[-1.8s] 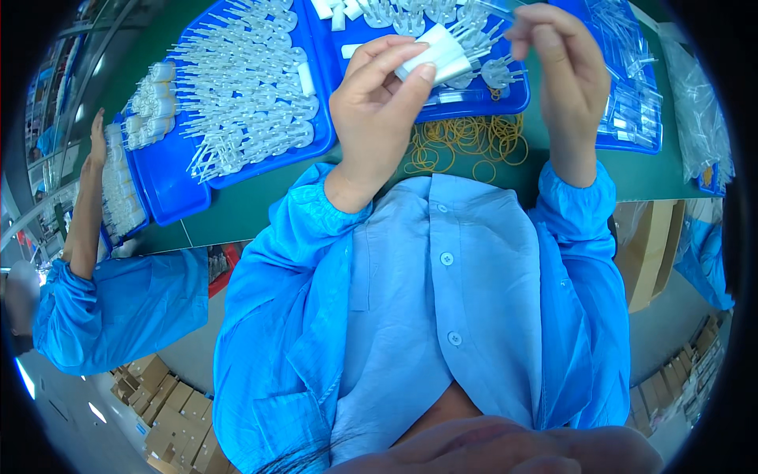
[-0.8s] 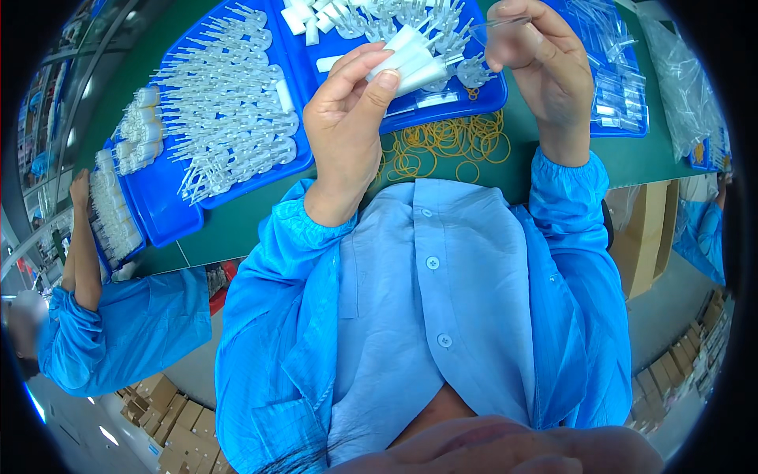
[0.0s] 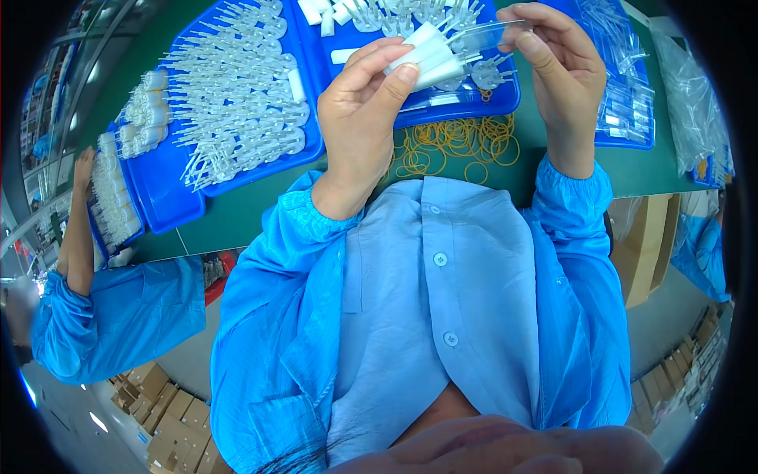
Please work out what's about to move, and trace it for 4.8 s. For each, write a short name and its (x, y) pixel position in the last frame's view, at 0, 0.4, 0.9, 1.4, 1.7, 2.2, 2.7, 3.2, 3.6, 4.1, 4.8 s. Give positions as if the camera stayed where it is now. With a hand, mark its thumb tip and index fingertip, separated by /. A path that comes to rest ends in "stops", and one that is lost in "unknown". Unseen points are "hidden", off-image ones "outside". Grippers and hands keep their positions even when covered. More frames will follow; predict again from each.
white pronged plastic holder with foam tubes: (428, 58) (427, 56) (422, 57) (412, 59) (410, 62) (434, 68) (424, 67) (423, 69) (426, 64) (404, 57) (428, 58)
clear plastic sleeve: (489, 34) (479, 41) (465, 52) (462, 58) (455, 57) (459, 42) (432, 37) (427, 38) (434, 48) hidden hidden
left hand: (411, 73)/(410, 49) (412, 73)/(412, 51) (424, 84)/(420, 63) (423, 83)/(420, 64) (426, 85)/(421, 68) (427, 84)/(405, 73) (421, 79)/(401, 83) (422, 84)/(403, 82) (389, 78)/(398, 70) (410, 76)/(379, 60) (438, 90)/(408, 54)
right hand: (526, 37)/(521, 7) (506, 43)/(502, 17) (501, 53)/(497, 29) (501, 62)/(492, 38) (495, 63)/(483, 42) (488, 46)/(490, 18) (422, 100)/(443, 1) (426, 90)/(442, 4) (428, 88)/(449, 20) (483, 46)/(493, 4) (595, 56)/(594, 46)

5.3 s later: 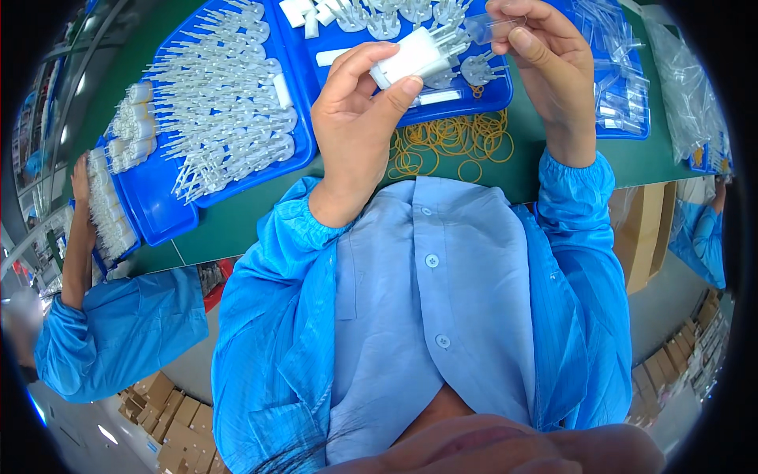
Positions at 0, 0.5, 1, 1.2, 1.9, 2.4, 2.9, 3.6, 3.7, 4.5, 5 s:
clear plastic sleeve: (494, 26) (491, 26) (522, 26) (540, 20) (480, 35) (478, 43) (467, 49) (471, 56) (470, 56) (466, 58) (467, 65)
left hand: (417, 88)/(396, 49) (408, 83)/(389, 48) (410, 86)/(390, 48) (411, 87)/(391, 49) (417, 83)/(399, 48) (424, 87)/(411, 52) (430, 86)/(411, 55) (423, 87)/(398, 70) (423, 87)/(400, 72) (425, 89)/(419, 66) (425, 90)/(421, 75)
right hand: (521, 32)/(509, 5) (516, 33)/(511, 9) (546, 38)/(535, 9) (564, 33)/(542, 9) (509, 32)/(490, 19) (503, 46)/(484, 28) (496, 54)/(477, 33) (499, 61)/(480, 41) (500, 62)/(479, 41) (493, 62)/(470, 36) (496, 64)/(471, 41)

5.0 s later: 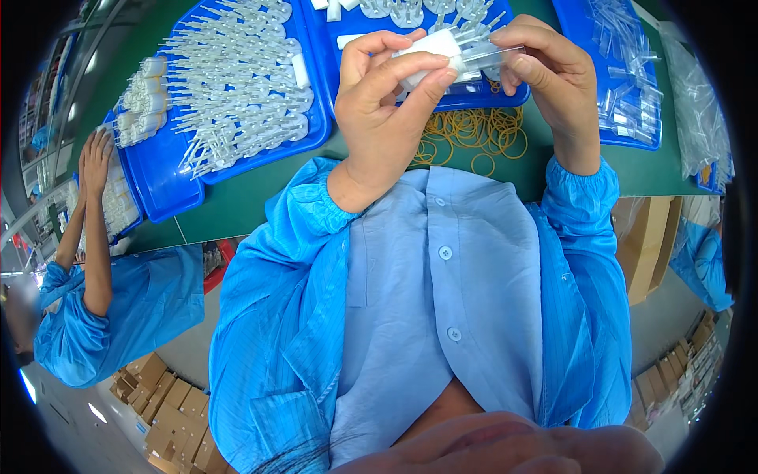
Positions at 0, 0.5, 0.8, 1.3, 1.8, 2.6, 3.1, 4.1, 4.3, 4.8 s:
white pronged plastic holder with foam tubes: (430, 57) (441, 60) (433, 54) (446, 62) (454, 67) (438, 62) (441, 57) (426, 41) (427, 43) (438, 47)
clear plastic sleeve: (489, 57) (472, 41) (455, 27) (478, 38) (483, 51) (451, 35) (448, 53) hidden hidden hidden
clear plastic sleeve: hidden hidden hidden hidden hidden hidden hidden (596, 44) (606, 35) (517, 26)
left hand: (446, 78)/(443, 62) (447, 79)/(423, 72) (436, 74)/(411, 68) (446, 82)/(421, 75) (451, 87)/(426, 75) (409, 56)/(419, 57) (410, 57)/(427, 53) (430, 72)/(397, 40) (434, 77)/(398, 41) (442, 79)/(413, 43)
right hand: (517, 58)/(495, 34) (495, 36)/(480, 10) (483, 40)/outside (507, 37)/(504, 4) (510, 43)/(510, 29) (441, 83)/(461, 2) (448, 80)/(453, 46) (600, 52)/(602, 38) (610, 45)/(603, 29) (549, 37)/(533, 8)

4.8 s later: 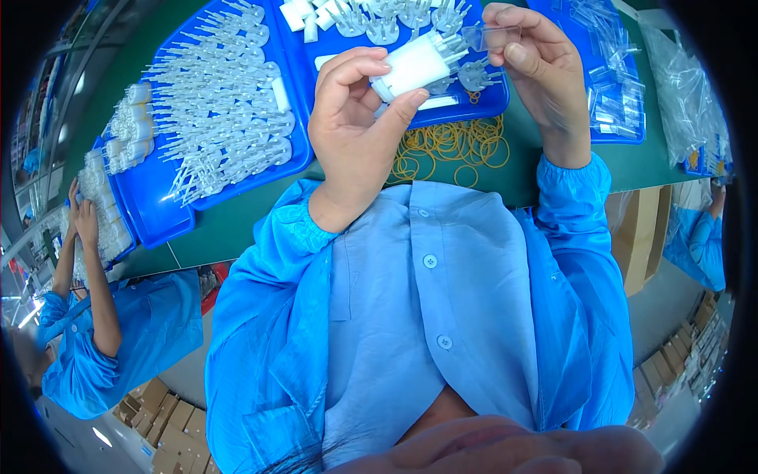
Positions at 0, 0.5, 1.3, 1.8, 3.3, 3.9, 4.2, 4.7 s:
white pronged plastic holder with foam tubes: (412, 65) (412, 63) (420, 71) (419, 74) (410, 72) (423, 86) (421, 83) (430, 87)
clear plastic sleeve: (490, 36) (493, 42) (484, 54) (474, 53) (471, 72) (439, 52) (446, 54) (457, 66)
left hand: (418, 97)/(386, 64) (420, 95)/(387, 64) (431, 98)/(415, 56) (425, 97)/(415, 60) (427, 103)/(422, 80) (428, 97)/(397, 91) (431, 101)/(398, 91) (435, 102)/(403, 90)
right hand: (523, 44)/(506, 15) (518, 39)/(500, 24) (515, 52)/(487, 33) (500, 52)/(480, 38) (497, 66)/(475, 51) (459, 51)/(445, 28) (466, 49)/(455, 29) (470, 56)/(459, 32)

